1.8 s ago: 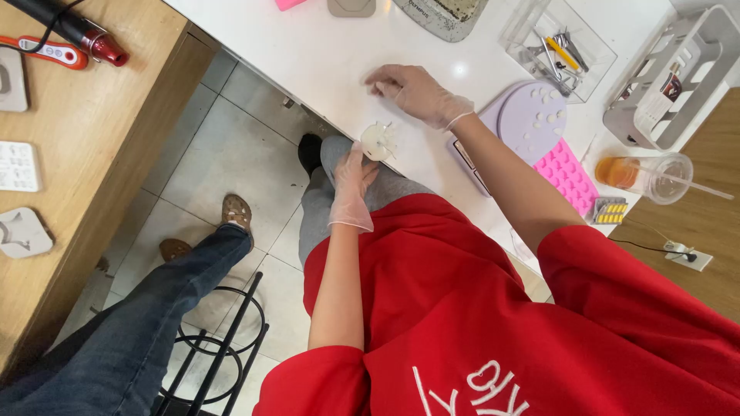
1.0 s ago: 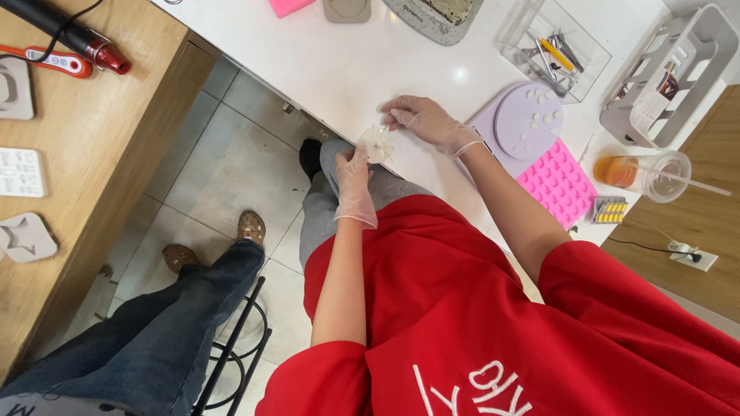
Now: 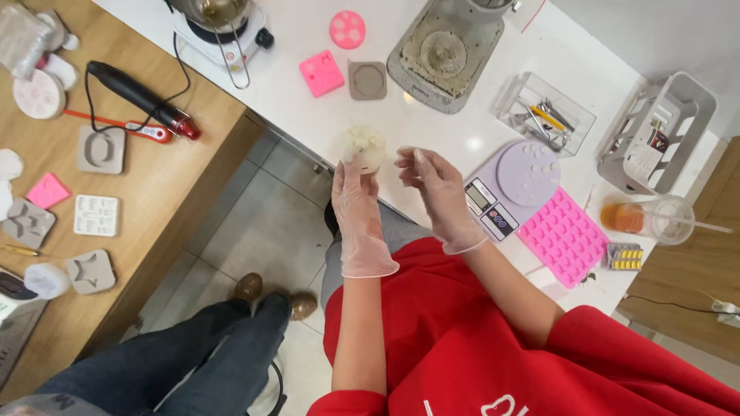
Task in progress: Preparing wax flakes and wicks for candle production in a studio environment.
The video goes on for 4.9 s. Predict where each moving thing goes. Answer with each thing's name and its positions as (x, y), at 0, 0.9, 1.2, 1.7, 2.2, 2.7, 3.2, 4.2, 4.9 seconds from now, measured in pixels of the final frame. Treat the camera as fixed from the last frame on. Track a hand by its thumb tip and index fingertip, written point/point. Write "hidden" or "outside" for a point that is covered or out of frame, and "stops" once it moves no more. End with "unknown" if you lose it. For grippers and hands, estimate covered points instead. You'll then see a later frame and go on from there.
white wax flower candle with wick: (362, 149) (357, 131) (313, 151) (288, 161) (275, 159) (248, 124) (329, 170) (271, 215) (116, 298)
left hand: (351, 158)/(354, 151) (343, 146)/(350, 132) (300, 171)/(301, 158) (275, 172)/(282, 165) (263, 169)/(269, 166) (214, 137)/(229, 128) (271, 146)/(290, 128) (261, 238)/(317, 161) (147, 310)/(177, 206)
right hand: (418, 157)/(402, 154) (395, 125)/(384, 134) (366, 94)/(358, 100) outside outside outside (397, 109)/(362, 103) (463, 208)/(426, 202) (443, 188)/(410, 188)

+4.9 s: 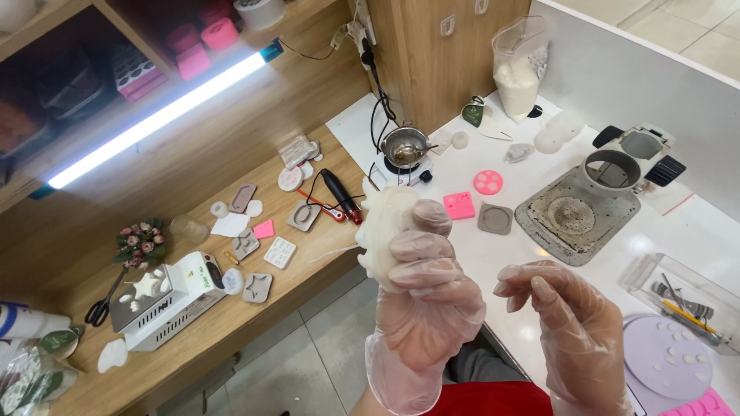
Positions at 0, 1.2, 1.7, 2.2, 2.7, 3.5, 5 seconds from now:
white wax flower candle with wick: (385, 235) (532, 256) (533, 246) (521, 234) (429, 247) (499, 241) (482, 266)
left hand: (390, 243)/(417, 214) (515, 237)/(525, 231) (511, 221)/(527, 219) (490, 224)/(513, 216) (434, 250)/(468, 224) (469, 227)/(493, 222) (464, 258)/(478, 261)
right hand: (536, 284)/(513, 281) (592, 287)/(579, 251) (589, 287)/(582, 245) (587, 285)/(603, 228) (555, 288)/(562, 233) (573, 266)/(568, 232) (493, 263)/(494, 268)

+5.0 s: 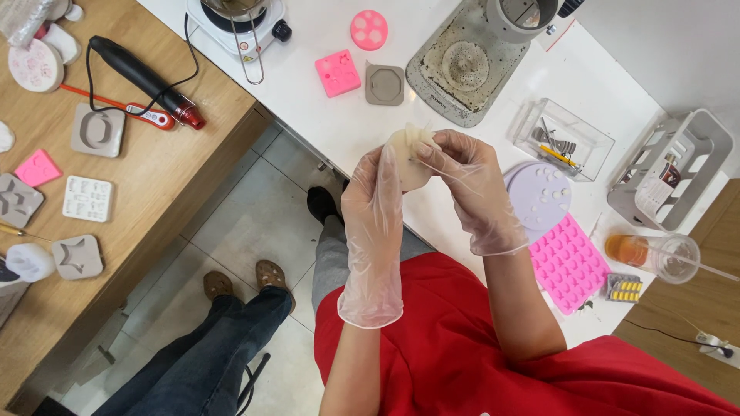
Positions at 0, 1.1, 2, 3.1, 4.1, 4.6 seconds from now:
white wax flower candle with wick: (409, 157) (390, 170) (400, 175) (405, 156) stops
black heat gun with red nozzle: (146, 80) (146, 80) (146, 80) (146, 80) (129, 64) (127, 109)
left hand: (387, 156)/(401, 150) (388, 181)/(382, 176) (401, 210)/(408, 211) (226, 139)/(224, 147) (161, 69)/(160, 93) (195, 127)/(193, 124)
right hand: (422, 149)/(420, 151) (423, 173)/(417, 167) (408, 186)/(408, 169) (432, 178)/(438, 144) (416, 193)/(409, 169) (404, 194)/(391, 175)

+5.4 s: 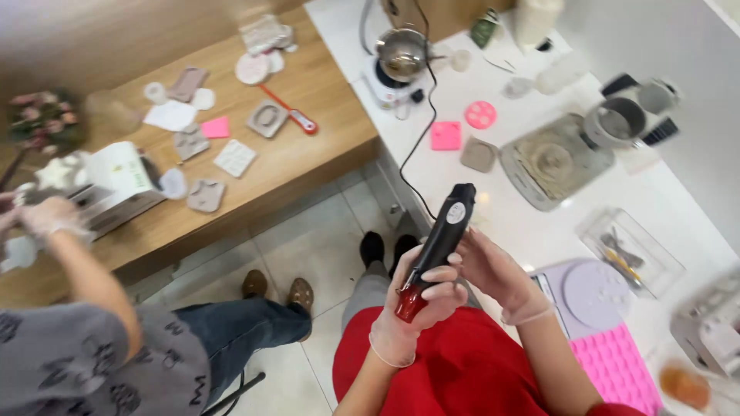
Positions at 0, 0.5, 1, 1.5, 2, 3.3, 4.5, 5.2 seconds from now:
black heat gun with red nozzle: (438, 248) (520, 258) (631, 222) (601, 205) (595, 193) (569, 182) (577, 177) (519, 192)
left hand: (419, 248)/(447, 258) (502, 302)/(507, 294) (479, 251)/(468, 218) (486, 249)/(465, 201) (494, 231)/(461, 197) (495, 234)/(468, 202) (498, 239)/(464, 199) (495, 239)/(470, 204)
right hand: (471, 231)/(442, 235) (535, 248)/(508, 239) (707, 229)/(627, 222) (653, 204)/(608, 195) (642, 197)/(602, 188) (570, 179)/(573, 181) (628, 180)/(595, 166) (506, 206)/(526, 180)

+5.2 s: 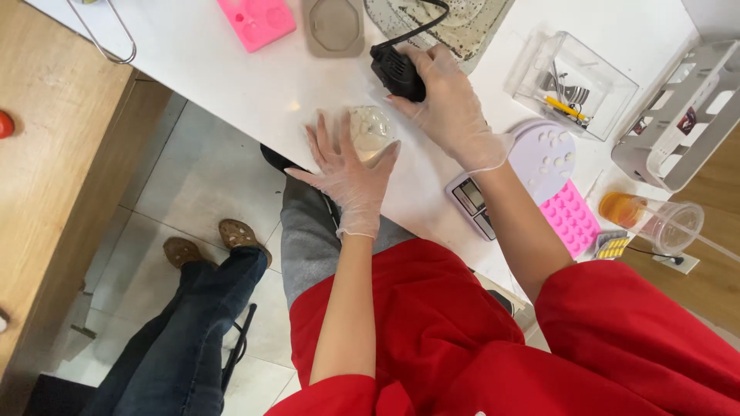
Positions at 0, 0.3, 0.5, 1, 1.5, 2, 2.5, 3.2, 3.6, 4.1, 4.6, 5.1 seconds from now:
black heat gun with red nozzle: (402, 76) (439, 106) (391, 47) outside outside outside (201, 59) stops
small white wax petal: hidden hidden hidden hidden hidden hidden hidden (582, 126) (585, 127) (473, 116) (403, 107) (397, 111)
left hand: (399, 146)/(345, 113) (403, 152)/(364, 114) (399, 155)/(358, 116) (378, 189)/(316, 140) (374, 193)/(312, 148) (384, 196)/(321, 149) (397, 205)/(342, 160) (393, 211)/(342, 173) (385, 208)/(336, 170) (379, 191)/(327, 156) (388, 165)/(344, 122) (389, 166)/(345, 120)
right hand: (392, 102)/(405, 46) (397, 117)/(406, 68) (373, 85)/(391, 24) outside outside outside (582, 152)/(583, 142) (582, 128)/(587, 123) (585, 127)/(589, 129) (478, 121)/(481, 111) (414, 110)/(410, 101) (407, 108)/(402, 98)

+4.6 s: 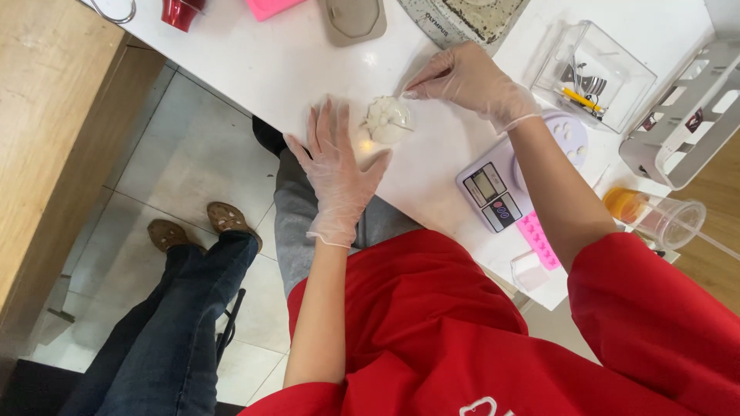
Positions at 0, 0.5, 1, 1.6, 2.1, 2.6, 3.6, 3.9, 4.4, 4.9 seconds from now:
left hand: (388, 155)/(344, 106) (389, 156)/(345, 104) (387, 156)/(344, 103) (387, 155)/(343, 103) (386, 156)/(342, 103) (386, 155)/(342, 103) (389, 157)/(346, 104) (389, 157)/(346, 105) (392, 159)/(350, 105) (402, 172)/(360, 128)
right hand: (418, 97)/(414, 88) (412, 94)/(406, 83) (408, 96)/(406, 85) (401, 99)/(402, 86) (402, 99)/(402, 85) (399, 101)/(401, 87) (405, 155)/(404, 125) (405, 156)/(407, 133) (409, 154)/(409, 135) (612, 172)/(620, 173)

